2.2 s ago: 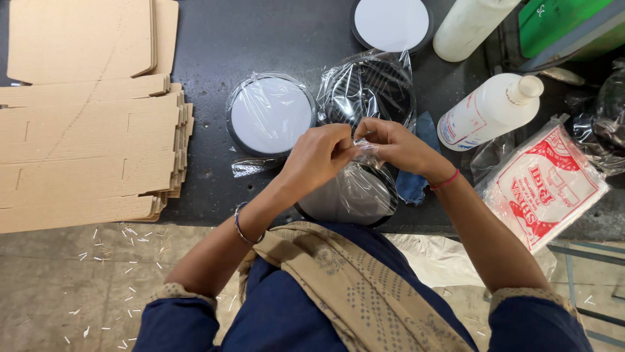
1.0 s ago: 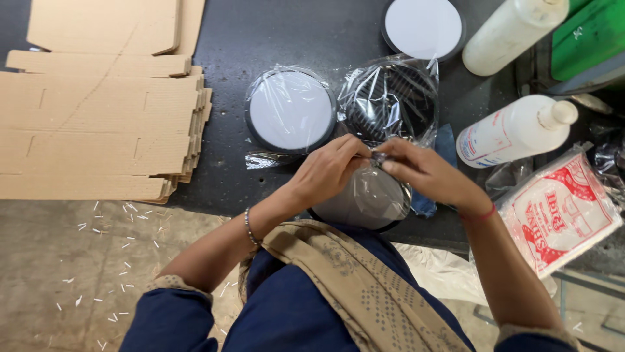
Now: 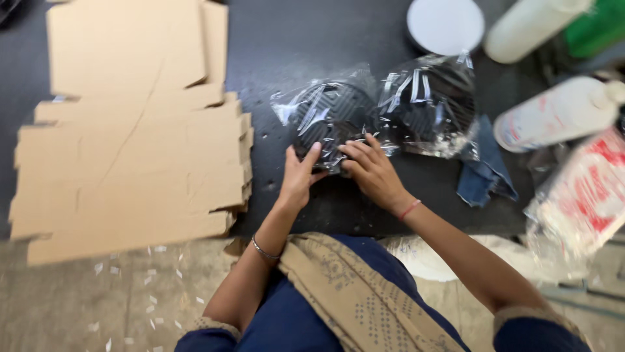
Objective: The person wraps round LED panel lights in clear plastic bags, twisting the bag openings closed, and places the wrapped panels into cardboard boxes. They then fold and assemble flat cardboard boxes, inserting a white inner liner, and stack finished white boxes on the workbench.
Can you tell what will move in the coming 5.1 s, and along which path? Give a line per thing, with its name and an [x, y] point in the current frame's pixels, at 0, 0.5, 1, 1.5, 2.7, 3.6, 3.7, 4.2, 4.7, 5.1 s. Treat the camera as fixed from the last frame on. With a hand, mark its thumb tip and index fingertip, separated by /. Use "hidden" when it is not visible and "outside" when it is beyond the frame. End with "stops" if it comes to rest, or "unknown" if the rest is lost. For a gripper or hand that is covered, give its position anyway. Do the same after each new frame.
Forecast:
round LED panel light in clear bag: [334, 122] [315, 48] [323, 44] stops
round LED panel light in clear bag: [332, 139] [310, 58] hidden hidden hidden hidden hidden hidden hidden hidden
clear plastic bag: hidden hidden hidden hidden hidden [562, 249] [525, 215] [373, 184] [338, 168] [322, 172]
red and white packet of plastic bags: [584, 191] [584, 191] [588, 189] [577, 179] [593, 185] stops
left hand: [315, 144]/[309, 141] [298, 66]/[282, 66] [325, 97]/[316, 86] [503, 250]/[506, 242] [539, 232]/[568, 212] [557, 198]/[549, 147] [521, 173]/[506, 152] [302, 166]/[287, 150] [328, 109]/[323, 103] [306, 98]/[310, 120]
right hand: [352, 172]/[346, 167] [340, 158]/[339, 146] [532, 235]/[550, 219] [546, 203]/[559, 193] [545, 228]/[564, 212] [581, 147]/[597, 152] [531, 130]/[545, 130] [446, 143]/[441, 143] [357, 129]/[355, 124] [357, 117]/[356, 123]

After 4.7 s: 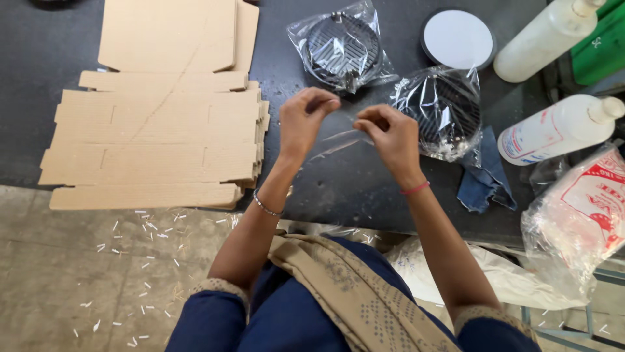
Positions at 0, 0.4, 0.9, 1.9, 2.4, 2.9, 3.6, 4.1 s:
round white LED panel light with black rim: [458, 39] [458, 39] [458, 39] [453, 42] [469, 21] [406, 95] [398, 110] [378, 101]
clear plastic bag: [342, 156] [326, 160] [349, 135] [291, 77] [311, 99] [336, 109] [385, 43] [370, 98]
left hand: [339, 101]/[335, 96] [320, 90]/[321, 112] [292, 54]/[294, 84] [292, 16]/[303, 13] [313, 49]/[339, 43] [350, 65]/[373, 52] [369, 96]/[380, 75] [384, 169]/[386, 157]
right hand: [363, 122]/[361, 117] [364, 112]/[363, 119] [426, 106]/[417, 123] [478, 42]/[491, 52] [492, 17]/[508, 26] [445, 91]/[461, 101] [437, 112]/[441, 93] [418, 118]/[425, 115]

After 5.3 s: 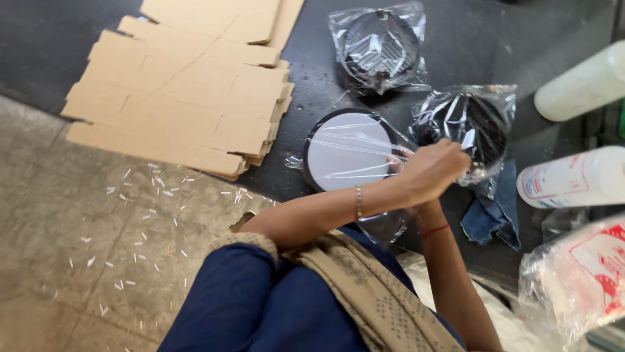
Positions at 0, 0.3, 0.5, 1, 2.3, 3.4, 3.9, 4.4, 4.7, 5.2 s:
round white LED panel light with black rim: [350, 152] [348, 161] [341, 169] [351, 171] [358, 168] [354, 181] [359, 185] [350, 183] [358, 183] [360, 174]
clear plastic bag: [356, 161] [360, 173] [353, 179] [369, 182] [364, 148] [356, 169] [363, 181] [354, 178] [361, 178] [360, 174]
left hand: [453, 174]/[450, 173] [407, 152]/[416, 121] [397, 165]/[402, 156] [406, 161]/[407, 157] [340, 113]/[347, 103] [361, 137]/[365, 123] [388, 156]/[381, 138] [365, 150]/[370, 142] [350, 163]/[365, 153] [354, 151]/[366, 120]
right hand: [416, 163]/[403, 152] [385, 168]/[386, 155] [377, 177]/[378, 167] [382, 190]/[384, 185] [378, 161]/[382, 147] [365, 152]/[361, 135] [373, 155]/[368, 139] [371, 152]/[368, 140] [369, 152]/[370, 148] [371, 146]/[377, 132]

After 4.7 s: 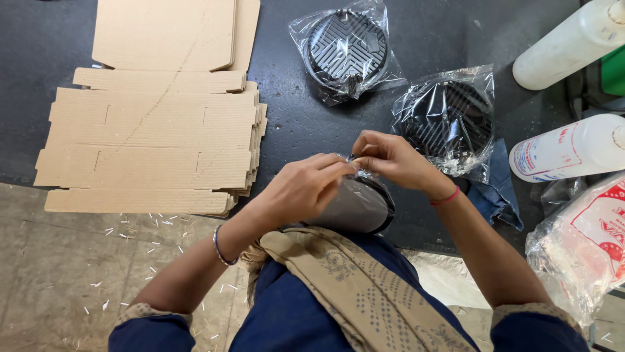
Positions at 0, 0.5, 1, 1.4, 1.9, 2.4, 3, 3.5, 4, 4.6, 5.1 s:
round white LED panel light with black rim: [350, 201] [351, 189] [357, 154] stops
clear plastic bag: [352, 196] [350, 188] [354, 157] stops
brown and white folding cardboard box: [154, 120] [154, 120] [154, 120] [157, 118] [150, 121] [160, 110] [197, 108] [197, 112] [195, 114] [155, 125] [161, 124]
left hand: [338, 182]/[351, 169] [340, 167]/[346, 133] [111, 177]/[72, 168] [83, 158]/[67, 153] [80, 163]/[93, 150] [181, 180]/[158, 147] [148, 77]/[158, 89] [169, 100]/[168, 78] [173, 75]/[175, 75] [19, 113]/[46, 119] [134, 198]/[136, 174]
right hand: [355, 162]/[356, 158] [357, 152]/[360, 136] [323, 132]/[324, 120] [260, 165]/[285, 150] [275, 158]/[278, 149] [179, 155]/[208, 128] [245, 80]/[250, 87] [235, 104]/[241, 84] [206, 73]/[223, 73] [282, 166]/[270, 166] [152, 216]/[163, 197]

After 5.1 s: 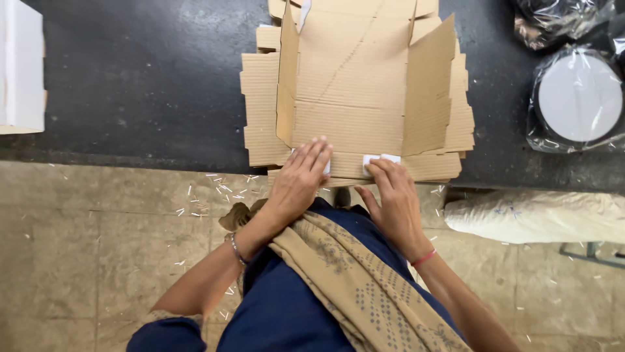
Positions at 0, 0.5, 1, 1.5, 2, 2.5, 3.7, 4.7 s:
brown and white folding cardboard box: [350, 86] [358, 71] [360, 75] [360, 78] [365, 81] [382, 72] [328, 73] [324, 68]
left hand: [325, 170]/[328, 145] [253, 100]/[257, 70] outside/[313, 4] [293, 19]/[289, 10] [315, 52]/[296, 29] [315, 110]/[305, 101] [339, 134]/[332, 121] [328, 124]/[320, 83]
right hand: [359, 187]/[369, 165] [376, 142]/[367, 138] [376, 143]/[367, 138] [358, 147]/[323, 124] [347, 156]/[349, 130] [371, 139]/[367, 124] [401, 126]/[396, 112] [384, 83]/[359, 59]

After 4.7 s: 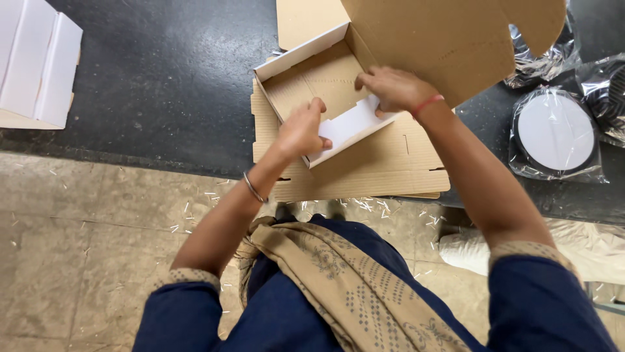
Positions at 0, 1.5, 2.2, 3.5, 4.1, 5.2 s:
round LED panel light in clear bag: [545, 54] [535, 31] [475, 63] [357, 96] hidden hidden
brown and white folding cardboard box: [327, 93] [354, 86] [358, 86] [357, 93] [355, 90] [379, 32]
left hand: [328, 143]/[323, 107] [373, 151]/[358, 95] [317, 131]/[301, 98] [316, 27]/outside [307, 143]/[310, 92] outside
right hand: [380, 111]/[359, 88] [512, 78]/[538, 46] [509, 86]/[510, 58] [444, 56]/[443, 32] [386, 157]/[399, 109] outside

